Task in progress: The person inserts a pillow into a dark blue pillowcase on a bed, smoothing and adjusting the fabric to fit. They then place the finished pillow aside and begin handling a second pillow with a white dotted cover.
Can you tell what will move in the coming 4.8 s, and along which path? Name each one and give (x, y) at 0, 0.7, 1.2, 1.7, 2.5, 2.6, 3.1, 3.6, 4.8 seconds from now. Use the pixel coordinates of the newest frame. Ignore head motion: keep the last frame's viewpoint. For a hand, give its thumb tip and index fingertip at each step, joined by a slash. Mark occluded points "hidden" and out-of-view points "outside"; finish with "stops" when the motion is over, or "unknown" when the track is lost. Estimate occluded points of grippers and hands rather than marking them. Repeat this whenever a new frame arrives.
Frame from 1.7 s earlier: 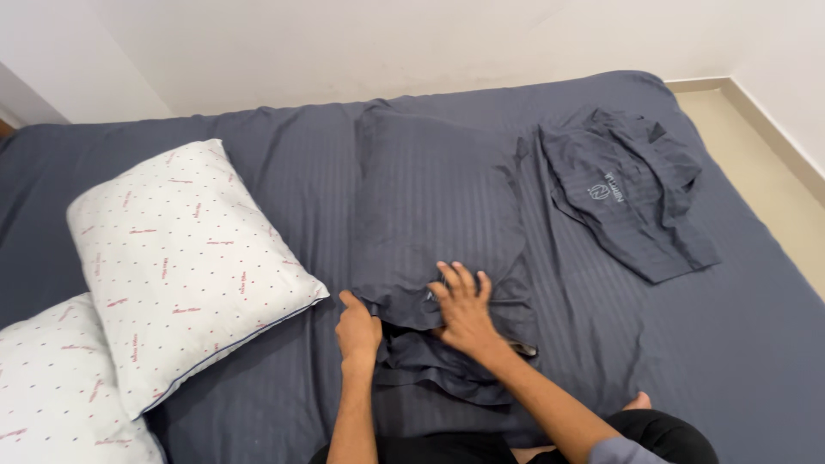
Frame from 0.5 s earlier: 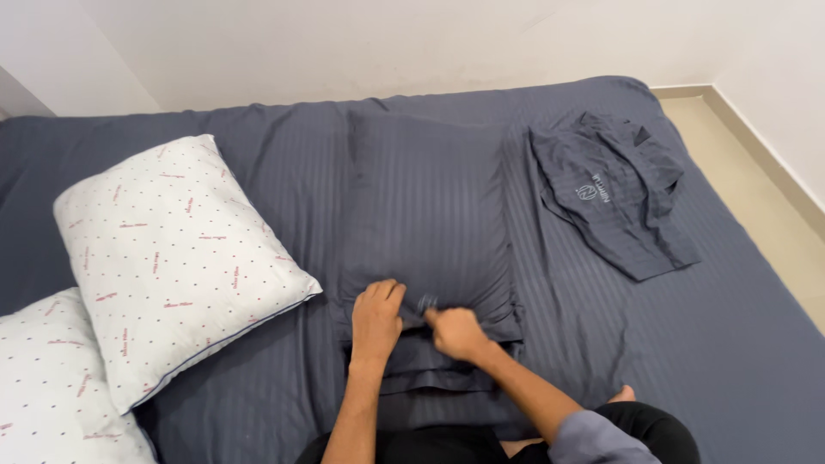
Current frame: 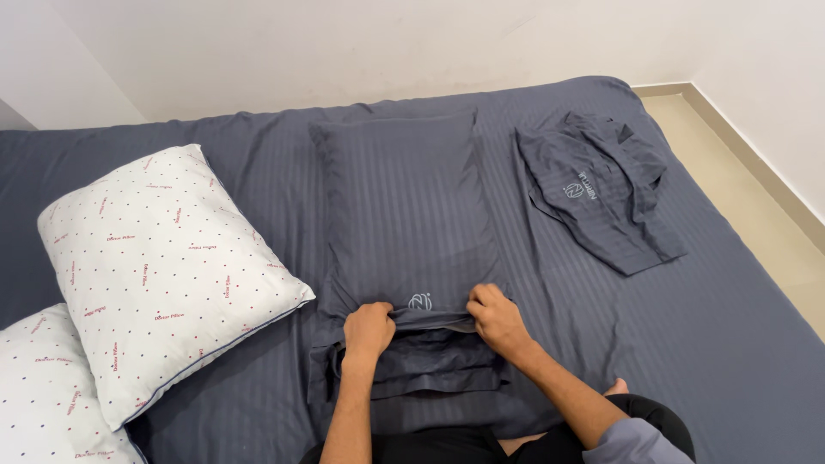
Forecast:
pillow in dark blue pillowcase: (410, 238) (411, 243) (415, 249) (430, 238) (417, 240) (428, 241) (429, 238) (432, 241) (438, 244)
left hand: (383, 316)/(389, 307) (367, 316)/(375, 311) (353, 279)/(310, 268) (400, 279)/(365, 253) (371, 342)/(344, 319) (371, 355)/(337, 332) (345, 356)/(319, 332) (402, 352)/(400, 342) (406, 353)/(402, 351)
right hand: (477, 312)/(471, 309) (489, 337)/(477, 323) (480, 281)/(504, 268) (496, 260)/(503, 244) (546, 322)/(556, 280) (557, 323)/(566, 291) (555, 320)/(569, 321) (517, 322)/(525, 294) (522, 327)/(526, 298)

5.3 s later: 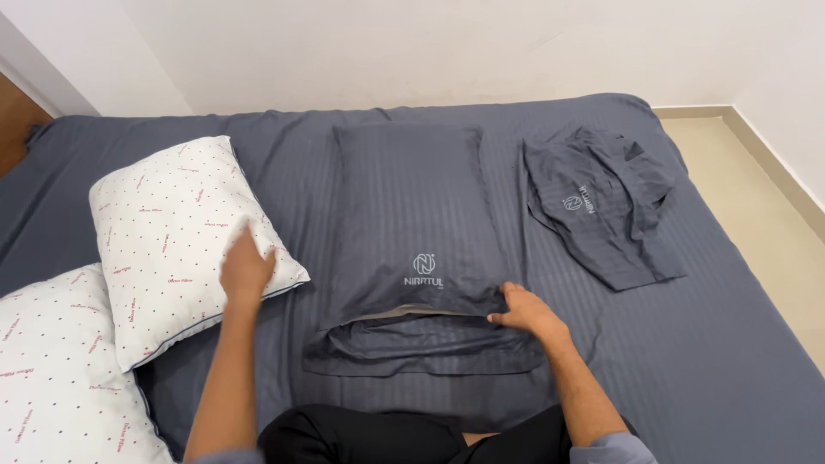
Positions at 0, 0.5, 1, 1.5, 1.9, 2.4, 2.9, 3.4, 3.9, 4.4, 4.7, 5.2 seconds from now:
pillow in dark blue pillowcase: (416, 237) (424, 235) (420, 207) (416, 211) (415, 221) (419, 224) (420, 226) (421, 228) (419, 227) (407, 242) (410, 238) (412, 234)
left hand: (274, 249)/(246, 223) (343, 329)/(327, 298) (314, 283)/(322, 262) (306, 266)/(318, 268) (298, 279)/(301, 288) (308, 279)/(315, 281) (364, 274)/(354, 254) (399, 276)/(373, 247) (382, 254)/(345, 251) (421, 280)/(404, 241) (425, 296)/(412, 260) (423, 289)/(411, 256)
right hand: (495, 319)/(506, 289) (521, 335)/(545, 282) (528, 257)/(517, 252) (523, 253)/(519, 260) (529, 267)/(533, 280) (531, 256)/(525, 257) (517, 249)/(535, 238) (445, 280)/(464, 246) (471, 253)/(507, 239) (431, 267)/(450, 231) (424, 285)/(439, 251) (424, 277)/(435, 246)

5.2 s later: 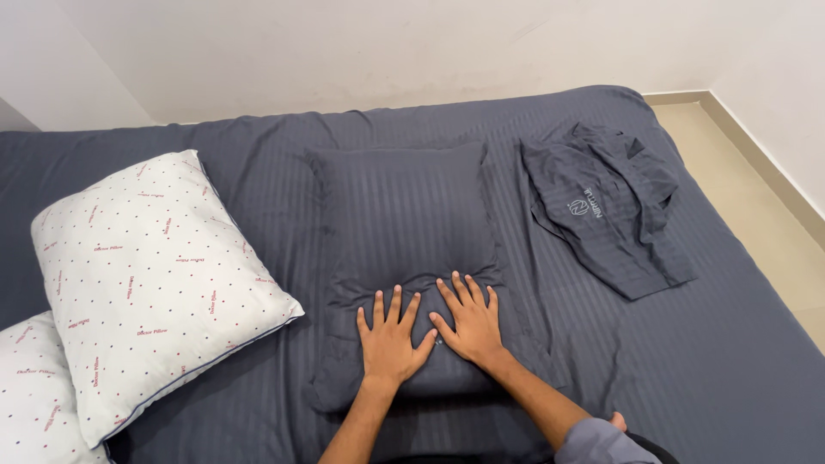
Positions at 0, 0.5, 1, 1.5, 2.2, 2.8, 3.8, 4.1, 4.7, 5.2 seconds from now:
pillow in dark blue pillowcase: (415, 268) (413, 272) (407, 267) (408, 251) (418, 276) (421, 280) (425, 287) (423, 285) (425, 285) (416, 289)
left hand: (432, 330)/(415, 293) (434, 325)/(415, 288) (407, 202)/(383, 179) (404, 209)/(383, 189) (414, 276)/(392, 256) (420, 320)/(389, 291) (332, 363)/(320, 372) (319, 363)/(312, 379) (336, 341)/(329, 356) (388, 343)/(353, 314)
right hand: (432, 316)/(440, 279) (419, 261)/(434, 237) (415, 208)/(422, 190) (412, 208)/(420, 189) (414, 255)/(428, 229) (426, 306)/(433, 273) (537, 334)/(539, 341) (540, 307)/(546, 317) (513, 358)/(533, 346) (489, 318)/(497, 284)

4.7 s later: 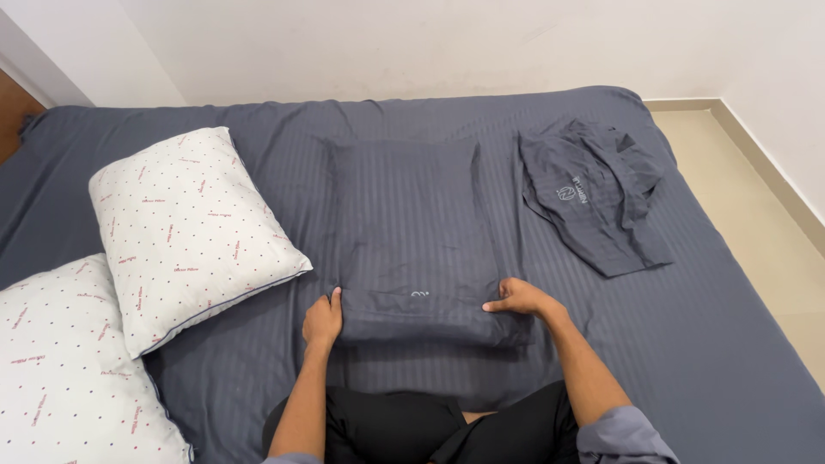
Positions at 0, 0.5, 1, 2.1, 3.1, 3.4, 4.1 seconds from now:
pillow in dark blue pillowcase: (415, 245) (403, 240) (405, 240) (335, 256) outside outside hidden
left hand: (336, 288)/(330, 303) (377, 284)/(349, 259) (410, 294)/(386, 259) (308, 307)/(268, 284) outside outside (268, 301)/(248, 248)
right hand: (487, 311)/(507, 303) (463, 267)/(472, 240) (425, 297)/(430, 262) (402, 330)/(434, 255) outside outside (454, 308)/(456, 280)

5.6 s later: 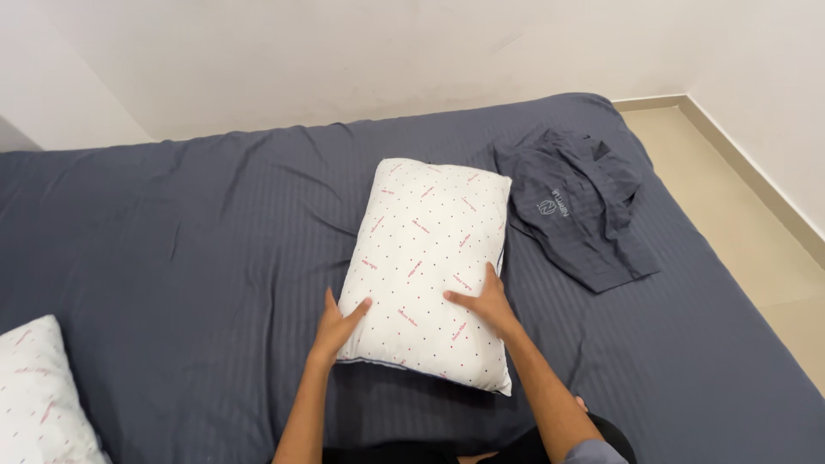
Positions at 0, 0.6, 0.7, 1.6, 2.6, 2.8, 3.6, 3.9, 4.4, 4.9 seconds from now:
white dotted pillow: (429, 271) (389, 283) (390, 282) (398, 289) (386, 296) (385, 301) (381, 297) (384, 294) (386, 297) (391, 297)
left hand: (371, 298)/(333, 286) (393, 312)/(362, 278) (403, 302)/(377, 268) (399, 326)/(371, 295) (377, 304)/(365, 279) (377, 301)/(359, 277) (380, 301)/(352, 264) (381, 303)/(353, 271) (384, 306)/(355, 275) (377, 298)/(350, 273)
right hand: (443, 295)/(488, 263) (422, 300)/(421, 265) (409, 305)/(414, 271) (428, 321)/(430, 291) (395, 317)/(396, 281) (392, 311)/(395, 274) (376, 273)/(388, 247) (360, 249)/(360, 222) (360, 254)/(368, 230) (336, 230)/(340, 216)

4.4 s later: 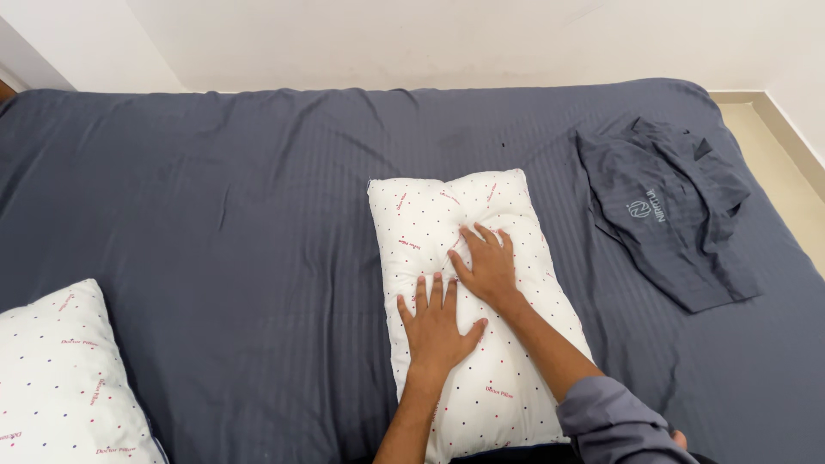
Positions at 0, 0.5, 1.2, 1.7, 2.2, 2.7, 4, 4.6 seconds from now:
white dotted pillow: (474, 307) (476, 306) (473, 311) (475, 317) (477, 316) (506, 317) (491, 300) (492, 297)
left hand: (484, 322)/(450, 281) (478, 312)/(445, 278) (474, 313)/(451, 280) (476, 320)/(451, 280) (472, 319)/(449, 280) (523, 324)/(479, 271) (457, 317)/(446, 276) (507, 322)/(489, 284)
right hand: (454, 257)/(463, 230) (423, 224)/(424, 208) (462, 226)/(474, 196) (509, 358)/(514, 314) (540, 282)/(554, 277) (570, 281)/(532, 281) (510, 293)/(542, 255) (512, 301)/(525, 272)

